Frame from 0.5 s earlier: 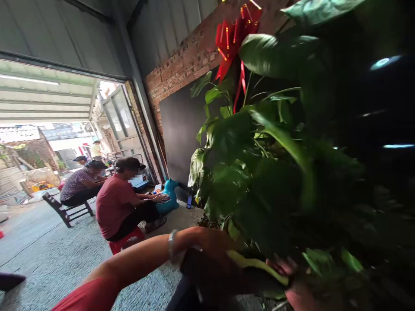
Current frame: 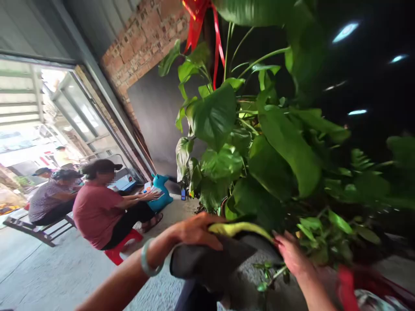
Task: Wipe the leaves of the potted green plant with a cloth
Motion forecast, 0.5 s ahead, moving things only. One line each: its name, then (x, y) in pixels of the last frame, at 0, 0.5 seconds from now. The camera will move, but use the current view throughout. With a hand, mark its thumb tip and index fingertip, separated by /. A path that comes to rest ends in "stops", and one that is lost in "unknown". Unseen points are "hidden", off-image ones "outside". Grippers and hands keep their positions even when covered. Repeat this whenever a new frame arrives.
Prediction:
gray and yellow-green cloth: (224, 253) (234, 280)
left hand: (226, 243)/(235, 224) (232, 278)/(241, 261)

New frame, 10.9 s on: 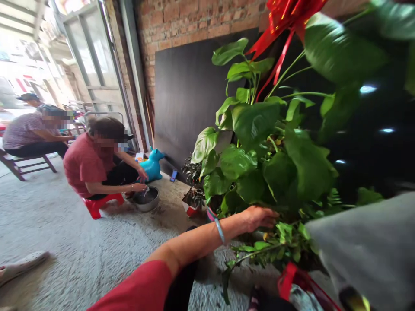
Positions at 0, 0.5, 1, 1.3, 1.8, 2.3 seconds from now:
gray and yellow-green cloth: hidden (333, 232) (342, 220) (287, 210) (276, 214) (271, 216)

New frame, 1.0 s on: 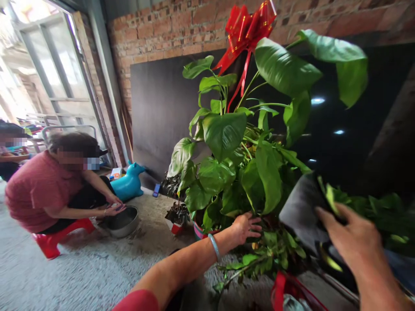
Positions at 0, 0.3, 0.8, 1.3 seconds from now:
gray and yellow-green cloth: (314, 223) (266, 219) (256, 225) (252, 228)
right hand: (312, 206)/(316, 205) (273, 210)/(270, 210) (264, 221)/(263, 217) (254, 224)/(258, 221)

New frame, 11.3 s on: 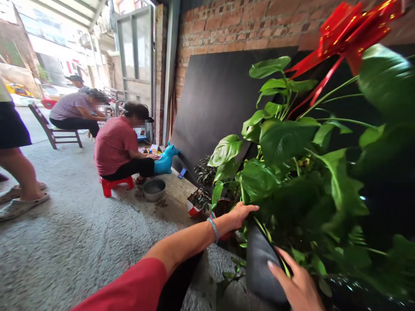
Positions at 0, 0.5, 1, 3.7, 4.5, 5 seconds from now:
gray and yellow-green cloth: (265, 263) (263, 257) (333, 217) (256, 233) (251, 222) (256, 224)
right hand: (280, 258)/(277, 248) (279, 259)/(278, 248) (343, 216)/(344, 217) (266, 234)/(266, 222) (260, 221)/(257, 211) (264, 227)/(264, 220)

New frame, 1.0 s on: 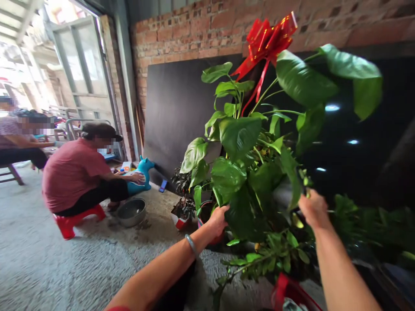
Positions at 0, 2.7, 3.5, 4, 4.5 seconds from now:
gray and yellow-green cloth: (292, 194) (229, 231) (225, 221) (231, 222) (253, 222)
left hand: (229, 205)/(230, 205) (220, 193)/(219, 192) (218, 191)/(225, 197) (222, 202)/(223, 203) (229, 209)/(229, 213)
right hand: (297, 191)/(299, 192) (236, 229)/(238, 216) (231, 217)/(230, 208) (237, 222)/(238, 214) (264, 223)/(266, 213)

